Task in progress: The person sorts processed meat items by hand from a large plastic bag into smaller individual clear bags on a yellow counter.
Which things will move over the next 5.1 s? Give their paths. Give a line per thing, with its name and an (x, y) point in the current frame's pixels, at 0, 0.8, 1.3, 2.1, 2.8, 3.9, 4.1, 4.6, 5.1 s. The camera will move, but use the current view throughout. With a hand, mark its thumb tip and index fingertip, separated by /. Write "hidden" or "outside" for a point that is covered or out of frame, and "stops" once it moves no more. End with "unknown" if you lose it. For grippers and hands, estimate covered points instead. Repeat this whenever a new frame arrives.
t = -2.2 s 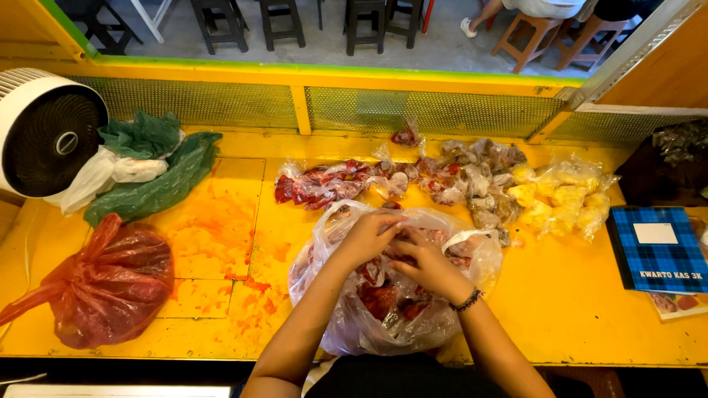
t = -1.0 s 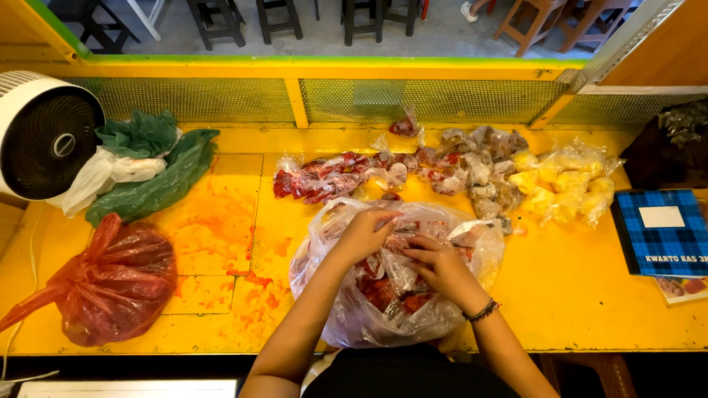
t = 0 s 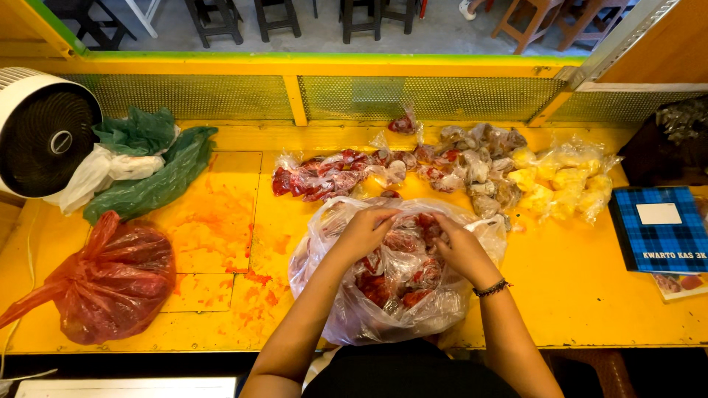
large translucent plastic bag of meat: (395, 273) (396, 273) (395, 271) (391, 263) (380, 251) (377, 242) stops
small dark red meat packet: (389, 195) (389, 195) (389, 195) (389, 195) (389, 184) (388, 186) (392, 185) (401, 180) (408, 167)
right hand: (435, 242)/(435, 212) (405, 258)/(394, 235) (406, 260)/(395, 240) (417, 211)/(412, 195) (388, 185)/(386, 177) (387, 193)/(383, 186) (391, 185)/(387, 182) (407, 179)/(401, 162) (414, 169)/(413, 157)

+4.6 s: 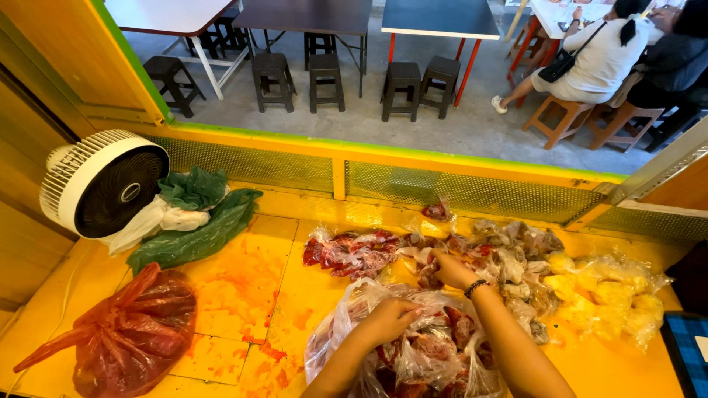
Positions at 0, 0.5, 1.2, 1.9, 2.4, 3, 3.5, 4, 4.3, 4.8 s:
large translucent plastic bag of meat: (403, 346) (402, 346) (409, 353) (417, 358) (418, 360) (417, 363) (419, 364) (419, 365) (418, 365) (417, 357)
small dark red meat packet: (429, 273) (438, 265) (458, 302) (429, 342) (418, 350) (416, 353) (419, 354) (414, 355) (414, 355) (423, 347)
right hand: (436, 273)/(431, 256) (445, 269)/(445, 256) (461, 311)/(456, 291) (431, 359)/(421, 338) (417, 354)/(412, 335) (416, 357)/(410, 338) (419, 357)/(413, 339) (414, 350)/(410, 339) (413, 347)/(409, 336) (431, 315)/(425, 306)

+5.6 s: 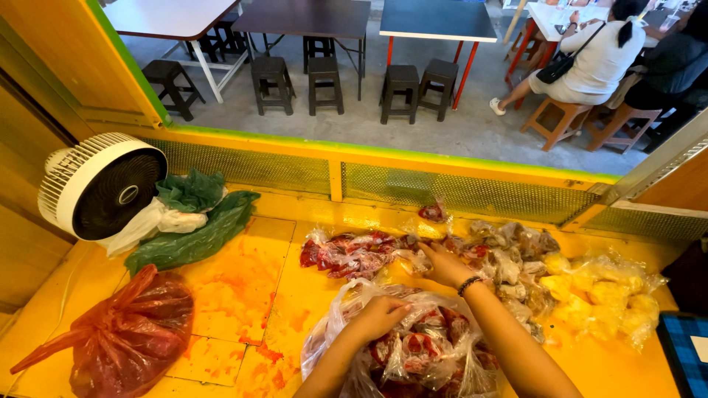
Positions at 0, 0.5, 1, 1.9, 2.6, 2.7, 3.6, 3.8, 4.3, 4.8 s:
large translucent plastic bag of meat: (400, 345) (400, 348) (400, 352) (401, 363) (403, 374) stops
small pale pink meat packet: (420, 261) (414, 262) (412, 268) (421, 273) (438, 283) (442, 283) (441, 290) (437, 303) (437, 319) (435, 324)
left hand: (409, 308)/(405, 314) (408, 307)/(409, 310) (410, 307)/(404, 315) (410, 309)/(411, 308) (408, 315)/(410, 313) (409, 315)/(409, 314) (406, 315)/(406, 314) (407, 315)/(406, 314) (403, 315)/(393, 324) (401, 316)/(397, 320)
right hand: (420, 277)/(420, 242) (420, 278)/(411, 245) (414, 276)/(416, 252) (423, 289)/(422, 268) (438, 289)/(437, 274) (442, 290)/(440, 274) (443, 302)/(440, 282) (442, 317)/(437, 294) (440, 337)/(434, 312) (439, 342)/(431, 315)

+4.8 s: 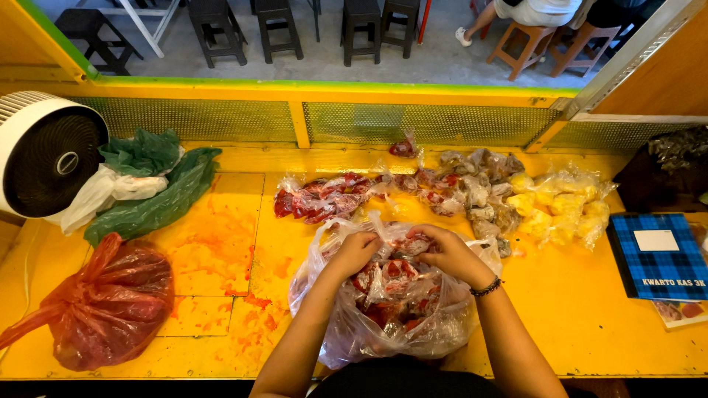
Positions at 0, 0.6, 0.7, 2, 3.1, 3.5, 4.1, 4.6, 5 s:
large translucent plastic bag of meat: (391, 296) (390, 297) (390, 297) (390, 295) (386, 293) (384, 279) (376, 259) stops
left hand: (381, 243)/(377, 248) (376, 241)/(381, 239) (377, 240)/(380, 238) (382, 237)/(382, 242) (382, 236)/(382, 240) (381, 233)/(383, 236) stops
right hand: (417, 259)/(408, 235) (421, 261)/(409, 239) (420, 264)/(410, 240) (417, 245)/(415, 241) (414, 218)/(410, 208) (374, 201)/(367, 191) (363, 201)/(344, 188) (366, 199)/(337, 192) (362, 200)/(343, 196)

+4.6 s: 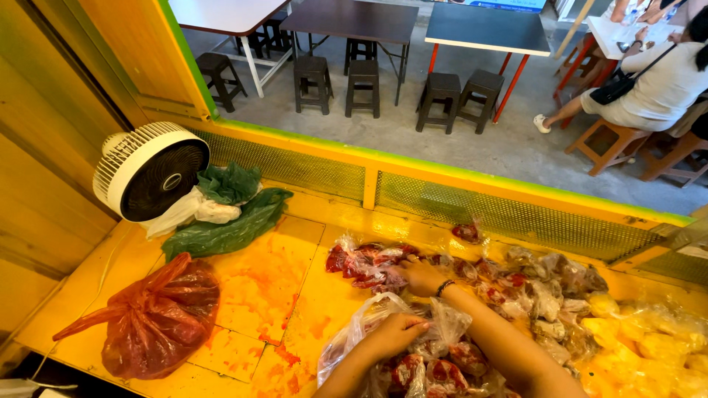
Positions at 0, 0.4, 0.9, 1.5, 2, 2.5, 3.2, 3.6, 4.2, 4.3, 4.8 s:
large translucent plastic bag of meat: (412, 357) (412, 357) (411, 359) (413, 363) (412, 369) (412, 374) (413, 377) (415, 377) (417, 379) stops
small red and white meat packet: (391, 276) (391, 276) (390, 278) (401, 276) (412, 275) (418, 281) (421, 289) (427, 301) (437, 323) (439, 327) (449, 347)
right hand: (413, 283)/(385, 268) (409, 282)/(390, 272) (407, 287)/(393, 274) (412, 289)/(403, 276) (418, 293)/(407, 274) (421, 298)/(415, 278) (429, 304)/(418, 284) (431, 325)/(422, 299) (441, 347)/(429, 318) (445, 352)/(433, 323) (453, 368)/(439, 331)

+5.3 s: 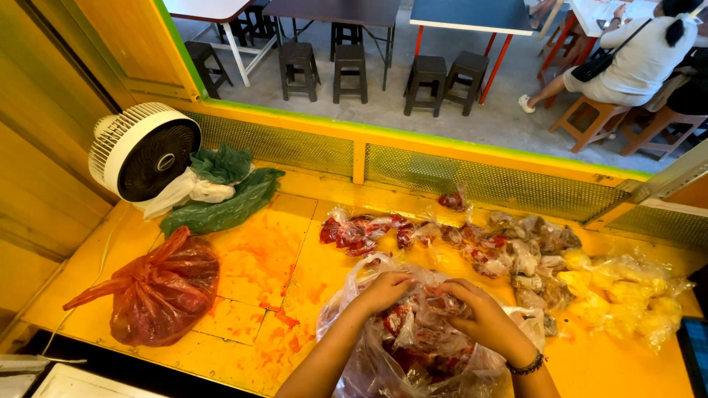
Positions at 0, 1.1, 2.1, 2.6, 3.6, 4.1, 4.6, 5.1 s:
large translucent plastic bag of meat: (420, 332) (423, 335) (425, 338) (426, 342) (424, 333) (425, 320) (423, 310) (421, 311)
small red and white meat packet: (446, 304) (451, 313) (462, 330) (465, 332) (467, 325) stops
right hand: (447, 321)/(436, 290) (461, 332)/(451, 298) (478, 343)/(470, 326) (474, 339)/(474, 333) (498, 276)/(500, 264) (492, 269)/(495, 253) (482, 274)/(489, 250) (483, 273)/(489, 264)

